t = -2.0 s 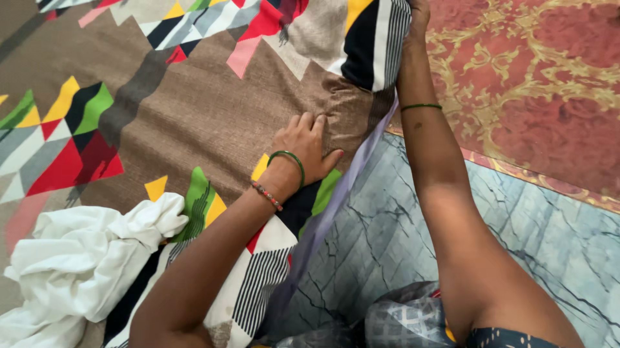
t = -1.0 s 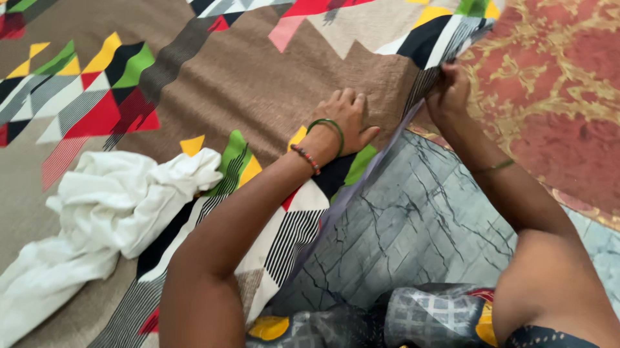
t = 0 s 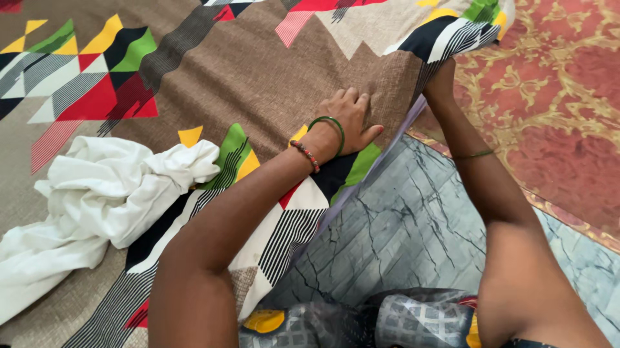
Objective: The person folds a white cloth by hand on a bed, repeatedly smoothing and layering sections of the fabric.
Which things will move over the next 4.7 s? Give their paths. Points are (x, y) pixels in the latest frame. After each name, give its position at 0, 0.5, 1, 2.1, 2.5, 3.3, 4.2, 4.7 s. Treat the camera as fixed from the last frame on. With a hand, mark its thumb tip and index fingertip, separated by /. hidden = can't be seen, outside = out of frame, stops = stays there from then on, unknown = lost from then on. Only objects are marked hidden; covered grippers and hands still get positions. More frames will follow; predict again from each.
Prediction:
left hand: (380, 131)/(363, 98) (380, 131)/(365, 103) (382, 127)/(380, 83) (323, 221)/(326, 168) (308, 229)/(332, 190) (291, 268)/(271, 219) (214, 315)/(216, 274) (223, 328)/(224, 293)
right hand: (415, 61)/(420, 50) (405, 135)/(405, 108) (394, 115)/(393, 90) (356, 189)/(325, 147) (334, 203)/(318, 168) (310, 212)/(291, 207) (284, 241)/(256, 242) (306, 283)/(269, 269)

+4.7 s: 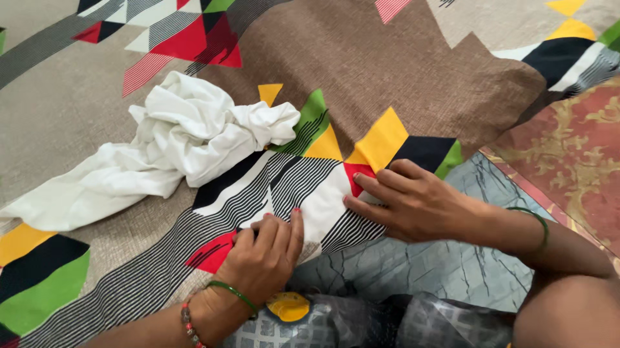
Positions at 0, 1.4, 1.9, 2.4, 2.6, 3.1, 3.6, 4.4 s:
left hand: (282, 240)/(292, 209) (200, 304)/(182, 239) (186, 306)/(183, 270) outside/(112, 326) outside/(104, 327) outside/(162, 321) (181, 280)/(185, 254) (321, 213)/(334, 154)
right hand: (374, 227)/(346, 201) (294, 240)/(259, 227) (298, 260)/(267, 252) (269, 276)/(231, 272) (267, 274)/(234, 268) (283, 284)/(247, 287) (273, 250)/(246, 245) (340, 164)/(327, 128)

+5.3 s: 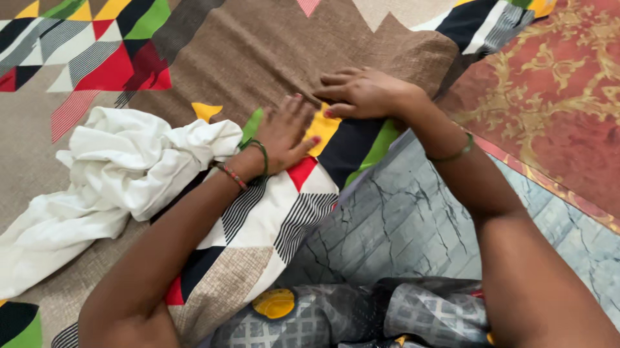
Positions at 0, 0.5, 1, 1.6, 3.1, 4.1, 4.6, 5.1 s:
white cloth: (121, 172) (121, 172) (121, 172) (121, 172) (308, 53) (365, 17) (397, 42) (455, 6)
left hand: (318, 144)/(307, 103) (302, 117)/(308, 89) (334, 156)/(333, 107) (307, 127)/(298, 87) (289, 102)/(271, 62) (332, 77)/(331, 56) (368, 86)/(360, 75) (356, 60)/(361, 21)
right hand: (327, 116)/(315, 89) (327, 93)/(311, 62) (338, 121)/(325, 99) (347, 98)/(335, 67) (355, 86)/(340, 21) (368, 29)/(364, 9) (372, 48)/(372, 27) unknown

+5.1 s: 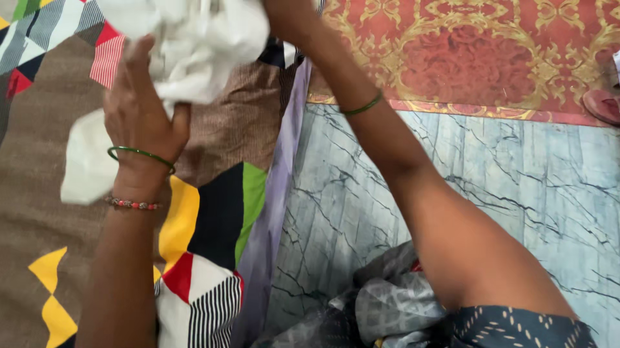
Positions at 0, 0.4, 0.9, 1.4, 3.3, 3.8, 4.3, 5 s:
white cloth: (189, 43) (216, 54) (295, 100) (203, 15) (195, 31) (48, 98) (79, 124) (34, 169)
left hand: (184, 101)/(160, 65) (207, 130)/(197, 92) (292, 164)/(313, 135) (188, 68)/(182, 32) (200, 46)/(200, 22) (4, 138)/outside (103, 155)/(72, 147) (26, 186)/outside

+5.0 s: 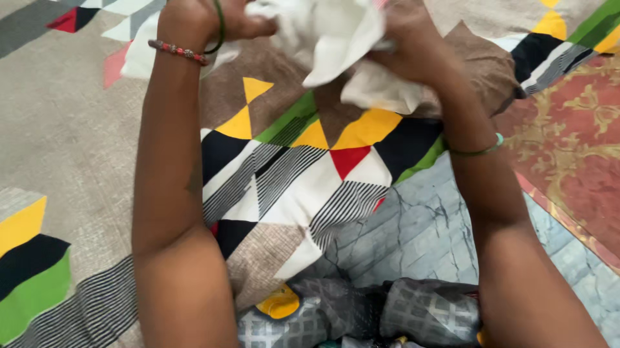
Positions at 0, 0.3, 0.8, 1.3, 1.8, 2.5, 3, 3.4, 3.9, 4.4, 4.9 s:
white cloth: (325, 34) (299, 66) (325, 112) (252, 79) (234, 112) (316, 217) (170, 107) (178, 119) (234, 218) (77, 135) (91, 168)
left hand: (280, 35)/(258, 11) (258, 67)/(253, 42) (298, 123)/(299, 111) (168, 109)/(157, 84) (208, 139)/(198, 133) (260, 250)/(257, 230) (134, 132)/(120, 111) (150, 143)/(143, 129) (162, 250)/(167, 239) (30, 164)/(9, 139) (71, 196)/(46, 178)
right hand: (368, 56)/(363, 36) (351, 98)/(333, 58) (364, 108)/(366, 101) unknown

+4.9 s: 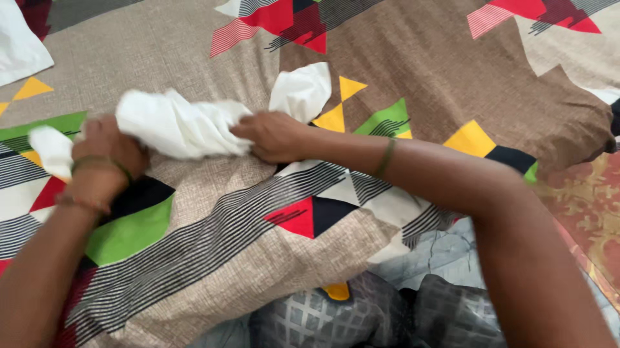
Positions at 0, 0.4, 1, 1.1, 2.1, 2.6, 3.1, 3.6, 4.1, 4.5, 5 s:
white cloth: (184, 126) (314, 249) (384, 112) (384, 116) (506, 41) (487, 44) (605, 135) (559, 68) (610, 86) outside (617, 88)
left hand: (154, 147)/(136, 125) (218, 285)/(222, 257) (327, 124)/(331, 96) (327, 126)/(330, 102) outside (457, 76)/(447, 28) (560, 138)/(559, 131) (518, 93)/(529, 74) (578, 96)/(581, 86) outside (564, 107)/(579, 94)
right hand: (256, 148)/(233, 130) (406, 229)/(379, 220) (439, 134)/(430, 121) (441, 148)/(429, 126) (568, 33)/(578, 21) (489, 100)/(527, 42) outside (595, 89)/(611, 72) outside unknown

